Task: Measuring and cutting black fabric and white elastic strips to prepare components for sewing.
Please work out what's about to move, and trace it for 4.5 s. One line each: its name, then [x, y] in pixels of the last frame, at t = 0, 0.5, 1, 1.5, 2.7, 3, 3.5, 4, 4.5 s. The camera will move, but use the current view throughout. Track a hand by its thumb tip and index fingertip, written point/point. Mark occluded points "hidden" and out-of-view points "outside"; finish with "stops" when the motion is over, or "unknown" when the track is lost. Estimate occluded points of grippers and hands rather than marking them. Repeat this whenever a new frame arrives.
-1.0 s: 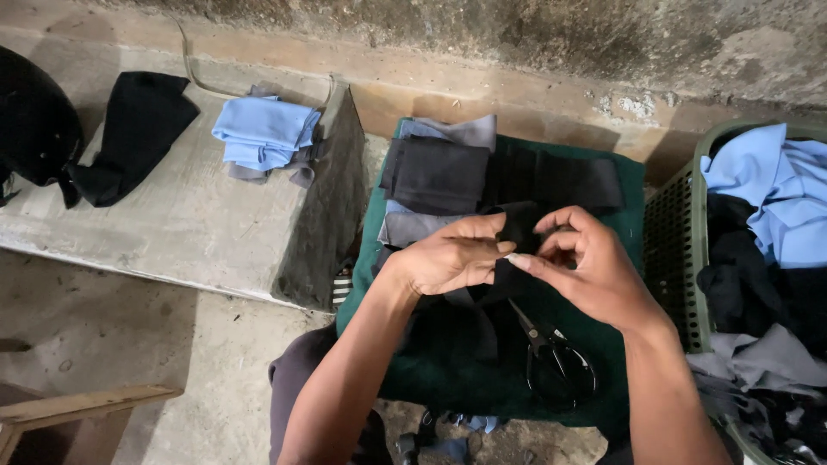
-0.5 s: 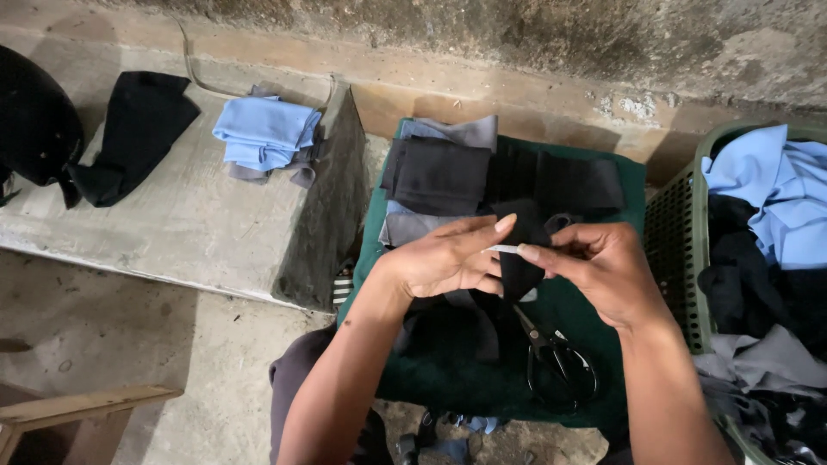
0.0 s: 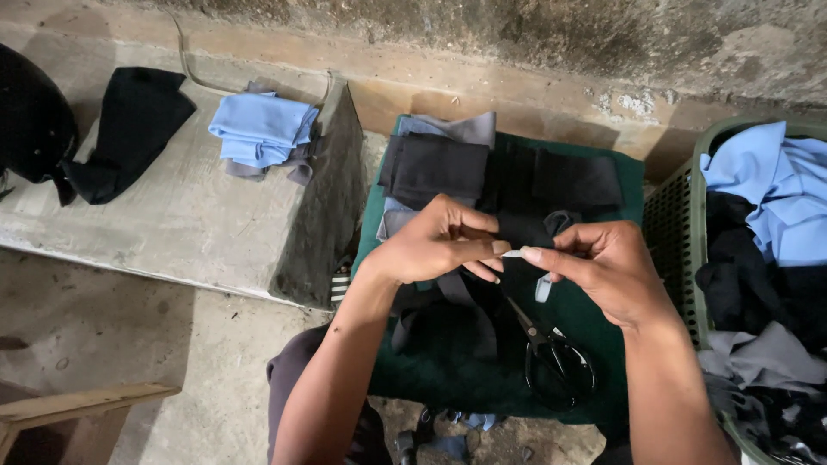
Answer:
black fabric strip: [517, 239] [505, 254] [503, 251] [500, 239] [516, 247] [514, 247] [504, 250] [500, 253] [498, 257]
white measuring tape: [517, 256] [507, 273] [514, 266] [513, 236] [521, 220] [518, 223] [525, 231] stops
left hand: [503, 251]/[519, 238] [480, 265]/[503, 247] [478, 258]/[503, 240] [482, 229]/[495, 228] [516, 260]/[513, 264] [512, 249]/[513, 241] [502, 239]/[500, 237] [517, 236]/[507, 238] [510, 234]/[506, 232]
right hand: [531, 257]/[543, 262] [529, 281]/[527, 284] [531, 279]/[519, 272] [530, 251]/[527, 249] [537, 234]/[538, 234] [535, 237]/[537, 239] [548, 241]/[544, 243] [540, 243]/[540, 247] [539, 244]/[539, 247]

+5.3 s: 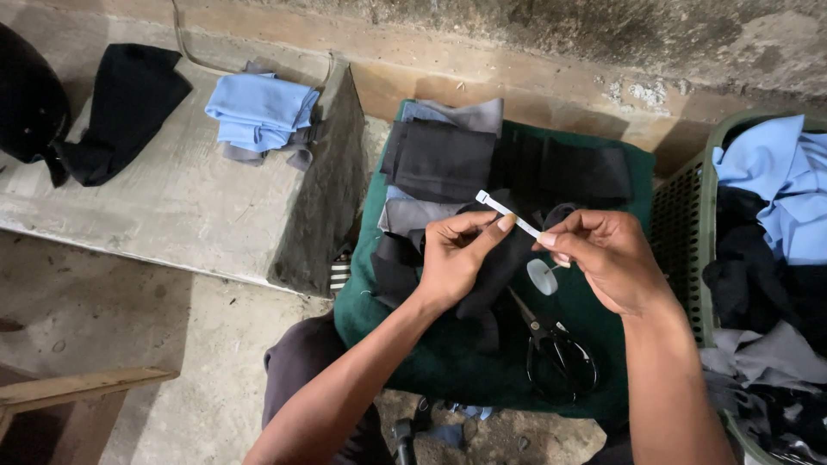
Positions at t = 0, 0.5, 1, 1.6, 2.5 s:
black fabric strip: [498, 256] [496, 257] [490, 253] [491, 249] [482, 214]
white measuring tape: [526, 226] [525, 228] [523, 228] [524, 224] [587, 221]
left hand: [507, 221]/[507, 219] [507, 221]/[508, 222] [492, 216]/[494, 216] [488, 215]/[490, 217] [470, 189]/[476, 164]
right hand: [542, 241]/[543, 242] [546, 244]/[542, 234] [546, 240]/[541, 214] [546, 235]/[545, 211] [589, 205]/[596, 193]

